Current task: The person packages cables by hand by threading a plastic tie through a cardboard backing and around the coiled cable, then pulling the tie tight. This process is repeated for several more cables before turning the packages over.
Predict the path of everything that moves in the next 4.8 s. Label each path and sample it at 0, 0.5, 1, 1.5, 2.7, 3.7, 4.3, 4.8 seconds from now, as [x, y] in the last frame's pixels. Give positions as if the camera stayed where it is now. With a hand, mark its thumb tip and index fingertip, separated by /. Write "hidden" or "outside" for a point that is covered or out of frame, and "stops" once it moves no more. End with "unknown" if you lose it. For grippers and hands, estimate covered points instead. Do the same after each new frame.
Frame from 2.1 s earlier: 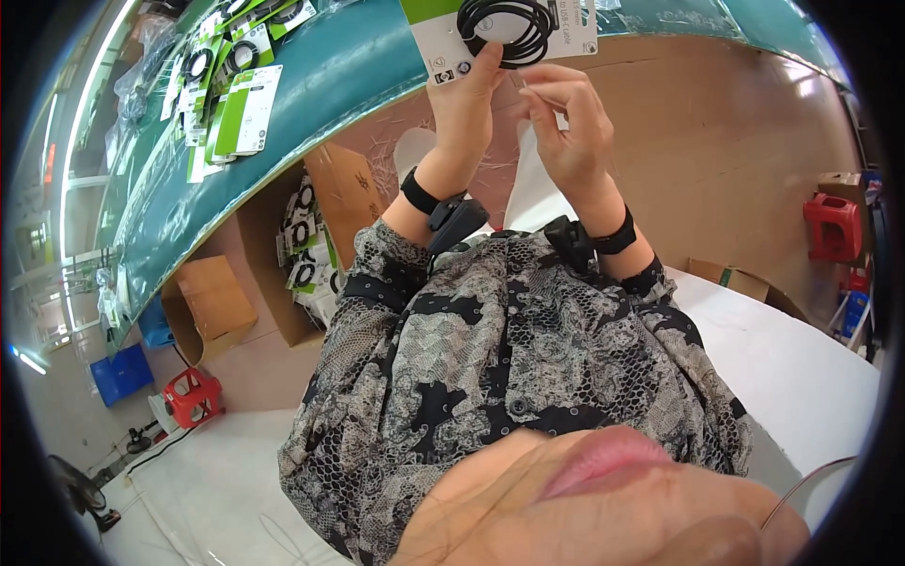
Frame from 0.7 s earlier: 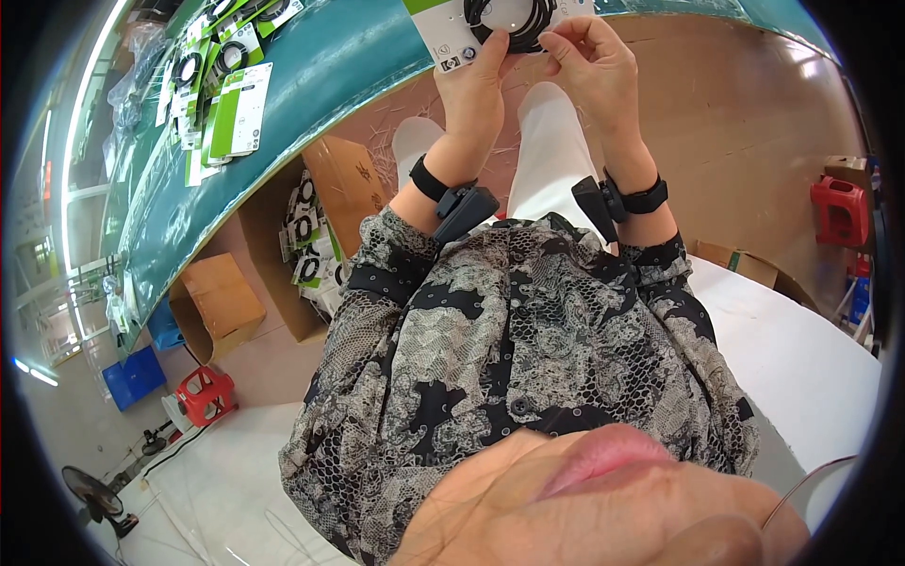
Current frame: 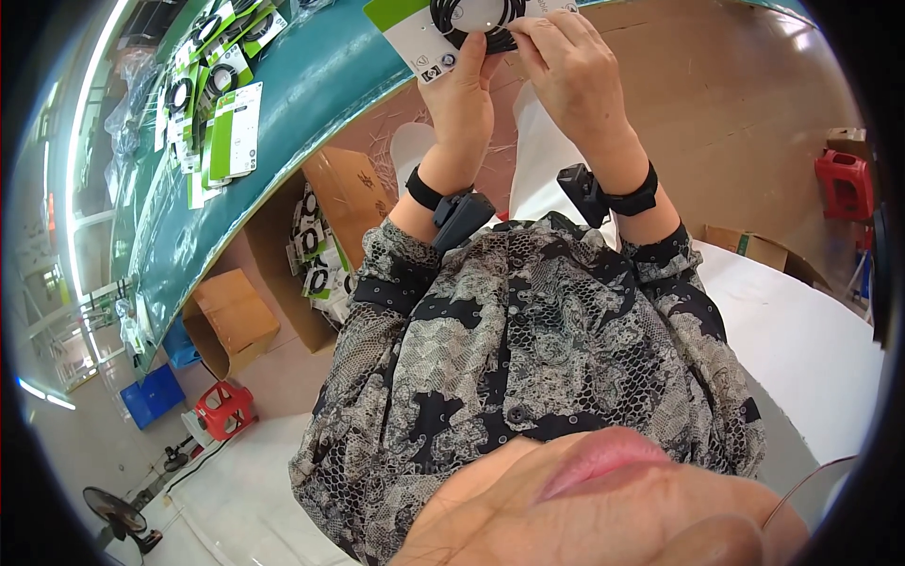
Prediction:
green and white cardboard backing card: [467, 23] [460, 24] [465, 25] [455, 32] [517, 46] [491, 78] [492, 74] [489, 87]
coiled black cable: [477, 14] [480, 17] [493, 17] [472, 28] [485, 41] [506, 82] [512, 76] [506, 85]
white plastic tie: [498, 27] [496, 30] [498, 34] [496, 51] [507, 69] [519, 52] [508, 47] [503, 55]
left hand: [478, 39]/[459, 16] [479, 41]/[449, 17] [483, 41]/[462, 27] [469, 47]/[456, 30] [481, 64]/[483, 44] [478, 92]/[508, 93] [496, 103]/[508, 95] [500, 112]/[504, 100]
right hand: [521, 28]/[521, 17] [519, 34]/[520, 22] [517, 36]/[514, 28] [543, 26]/[545, 4] [526, 62]/[516, 47] [562, 50]/[563, 38] [527, 109]/[511, 91] [532, 98]/[519, 76]

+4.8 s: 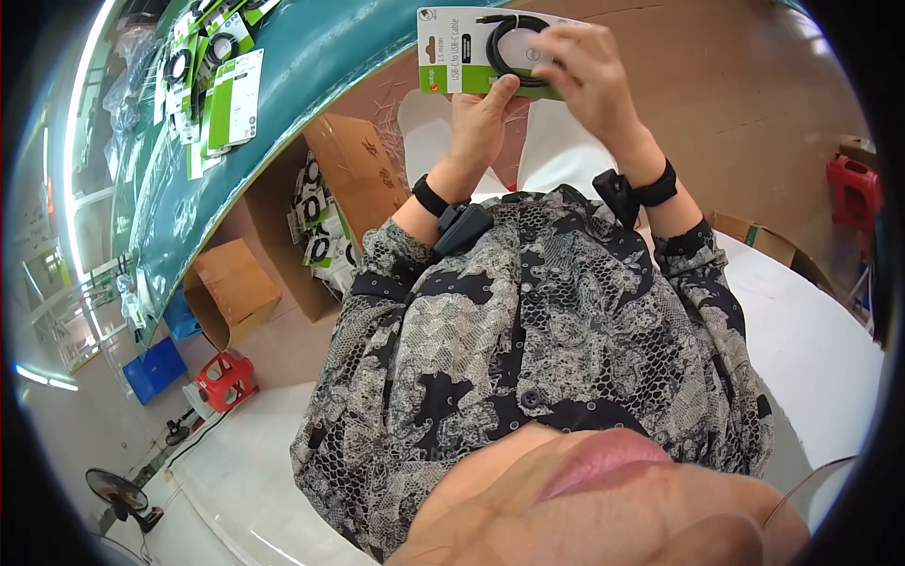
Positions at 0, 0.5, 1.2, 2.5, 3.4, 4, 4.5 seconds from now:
green and white cardboard backing card: [502, 52] [513, 61] [505, 55] [513, 62] [565, 47] [508, 47] [513, 63]
coiled black cable: [520, 51] [539, 65] [529, 53] [544, 66] [594, 61] [535, 55] [539, 70]
left hand: [512, 79]/[517, 67] [530, 92]/[527, 72] [515, 78]/[521, 65] [528, 91]/[530, 74] [561, 78]/[564, 67] [508, 82]/[514, 69] [514, 89]/[519, 77]
right hand: [547, 66]/[535, 42] [557, 41]/[546, 20] [541, 89]/[527, 72] [552, 52]/[538, 39] [580, 29]/[592, 23] unknown

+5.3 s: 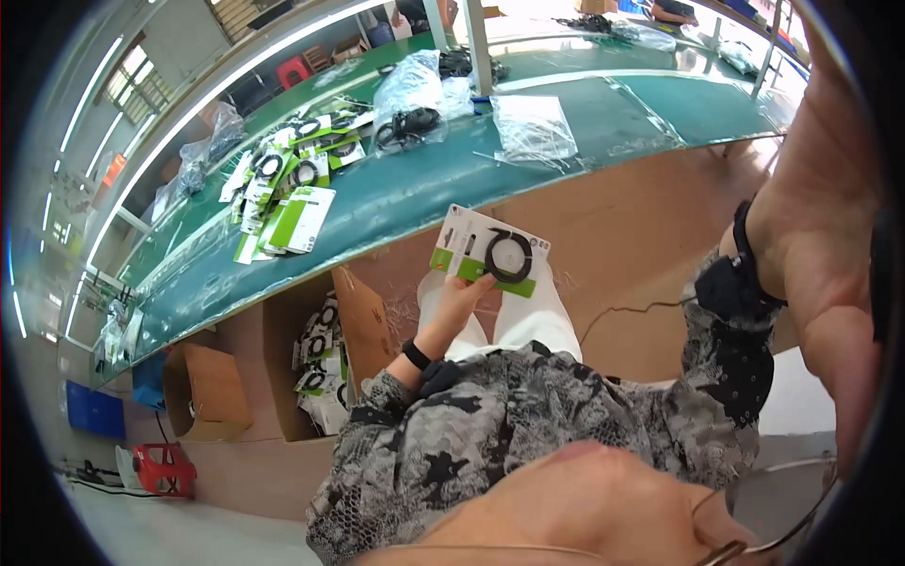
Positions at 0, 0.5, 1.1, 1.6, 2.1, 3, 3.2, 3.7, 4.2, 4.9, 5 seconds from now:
green and white cardboard backing card: [489, 250] [496, 230] [463, 179] [460, 190] [470, 194] [459, 200] [455, 194] [476, 165] [491, 163] stops
coiled black cable: [508, 256] [515, 236] [484, 176] [478, 185] [482, 191] [467, 197] [462, 189] [476, 160] stops
white plastic tie: hidden hidden hidden hidden [481, 172] [461, 180] [455, 172] [470, 147] hidden hidden hidden
white plastic tie: hidden hidden hidden hidden hidden [498, 153] [498, 152] [530, 181] [503, 190] [490, 189] [483, 185]
left hand: [494, 272]/[497, 260] [495, 256]/[495, 239] [472, 201]/[478, 188] [464, 207]/[474, 198] [478, 217]/[486, 209] [451, 217]/[457, 210] [448, 210]/[452, 203] [460, 179]/[464, 177] [467, 181]/[479, 179] stops
right hand: [828, 152]/[834, 119] [722, 115]/[732, 78] [497, 199]/[490, 189] [494, 204]/[484, 192] [495, 212]/[484, 202] [510, 149]/[515, 144] [507, 150]/[514, 148] [530, 192]/[528, 189] [517, 197]/[517, 194] [509, 196]/[506, 191] [508, 196]/[504, 190]

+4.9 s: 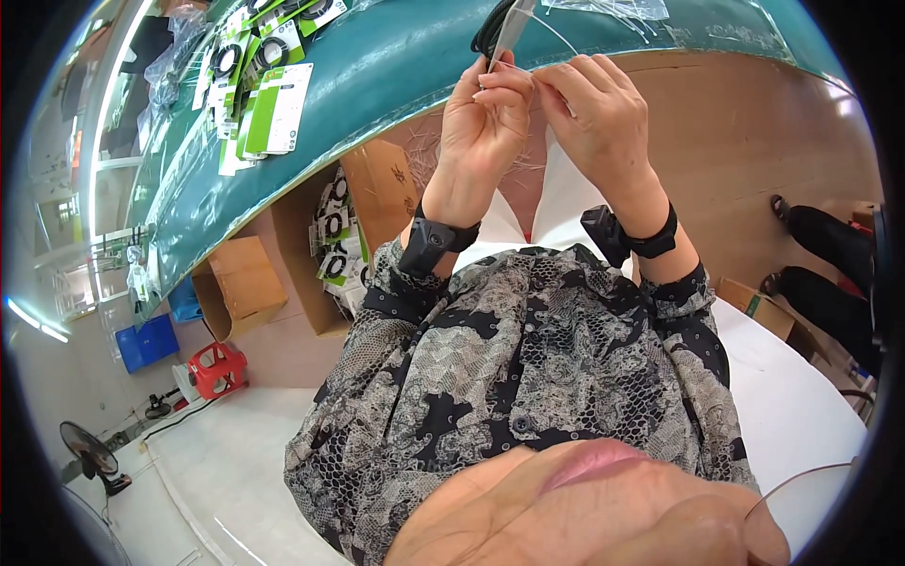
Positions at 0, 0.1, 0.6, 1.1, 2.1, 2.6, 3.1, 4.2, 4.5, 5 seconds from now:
green and white cardboard backing card: [512, 28] [515, 30] [526, 39] [510, 51] [551, 121] [509, 76] outside outside outside outside
coiled black cable: [492, 27] [502, 28] [523, 27] [527, 41] [599, 142] [562, 83] outside outside outside outside
white plastic tie: [520, 71] [509, 65] [537, 76] [526, 88] hidden hidden hidden hidden hidden outside
left hand: [477, 56]/[496, 52] [481, 60]/[502, 56] [499, 64]/[516, 55] [501, 81]/[512, 66] [524, 127]/[518, 97] [485, 91]/[480, 55] outside outside outside [379, 11]/outside
right hand: [553, 83]/[548, 78] [551, 82]/[546, 76] [561, 75]/[559, 61] [556, 99]/[540, 93] [574, 132]/[566, 99] [542, 92]/[539, 63] outside outside outside outside

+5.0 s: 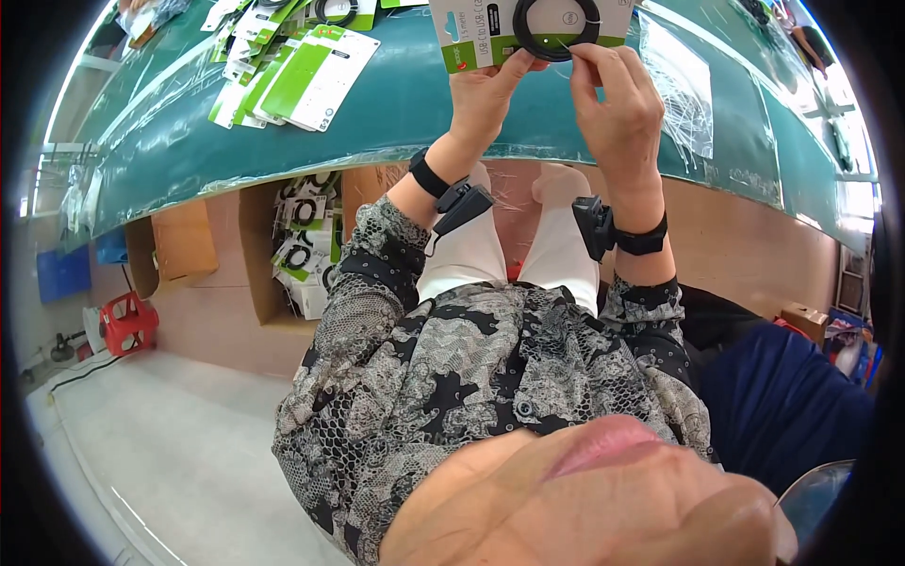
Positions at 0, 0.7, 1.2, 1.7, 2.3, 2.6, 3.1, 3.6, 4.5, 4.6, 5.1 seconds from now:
green and white cardboard backing card: [529, 28] [535, 30] [529, 32] [535, 35] [532, 39] [533, 40] [558, 85] [544, 68] [563, 99] [565, 101] [559, 110]
coiled black cable: [556, 24] [556, 27] [554, 29] [557, 34] [561, 41] [560, 44] [610, 80] [569, 64] [576, 91] [580, 93] [567, 106]
white plastic tie: hidden hidden hidden hidden [574, 8] [573, 10] hidden hidden hidden hidden [572, 72]
white plastic tie: [564, 50] [544, 99] [563, 73] [556, 80] [551, 80] [551, 81] [553, 92] [555, 102] [566, 115] [569, 117] [553, 134]
left hand: [528, 52]/[523, 31] [523, 57]/[529, 41] [520, 61]/[521, 40] [524, 67]/[524, 46] [523, 72]/[522, 48] [522, 76]/[519, 51] [536, 96]/[535, 74] [521, 89]/[531, 73] [537, 112]/[553, 106] [537, 112]/[554, 107] [525, 126]/[543, 121]
right hand: [587, 57]/[585, 49] [559, 112]/[560, 105] [585, 86]/[584, 76] [580, 77]/[578, 67] [575, 76]/[574, 68] [573, 76]/[573, 68] [580, 91]/[578, 81] [637, 88]/[638, 72] [574, 112]/[580, 92] [576, 112]/[580, 92] [569, 120]/[576, 103]

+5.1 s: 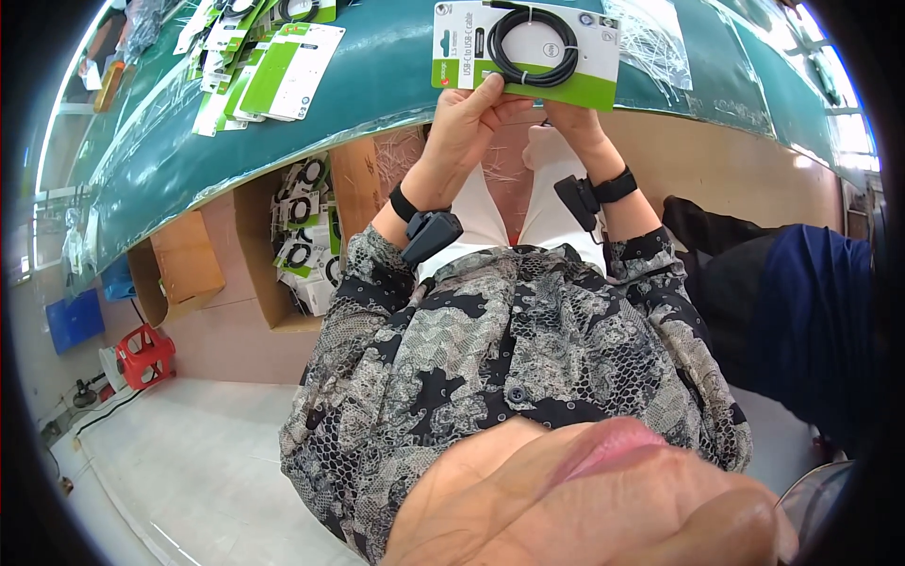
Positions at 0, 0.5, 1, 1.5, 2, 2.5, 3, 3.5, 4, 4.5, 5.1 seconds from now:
green and white cardboard backing card: [525, 52] [542, 76] [582, 108] [561, 86] [533, 61] [534, 63] [545, 71] [566, 85] [561, 87] [577, 111] [581, 112]
coiled black cable: [532, 47] [554, 79] [579, 89] [564, 82] [552, 65] [547, 72] [556, 78] [575, 78] [573, 83] [591, 113] [583, 107]
white plastic tie: [530, 14] [574, 54] [583, 66] [591, 76] hidden hidden hidden hidden hidden hidden hidden
white plastic tie: [525, 78] [531, 98] hidden hidden hidden hidden hidden hidden hidden hidden hidden
left hand: [494, 72]/[511, 65] [507, 78]/[522, 68] [556, 96]/[568, 90] [564, 102]/[565, 84] [548, 84]/[544, 68] [551, 85]/[556, 78] [565, 96]/[562, 81] [569, 97]/[573, 82] [544, 86]/[564, 86] [562, 108]/[577, 103] [549, 98]/[563, 88]
right hand: [540, 64]/[542, 46] [637, 59]/[622, 44] [612, 84]/[607, 66] [626, 84]/[613, 77] [558, 77]/[572, 57] [564, 84]/[587, 55] [582, 68]/[581, 69] [599, 64]/[591, 59] [569, 121]/[570, 105] [591, 95]/[584, 79] [627, 112]/[628, 98]

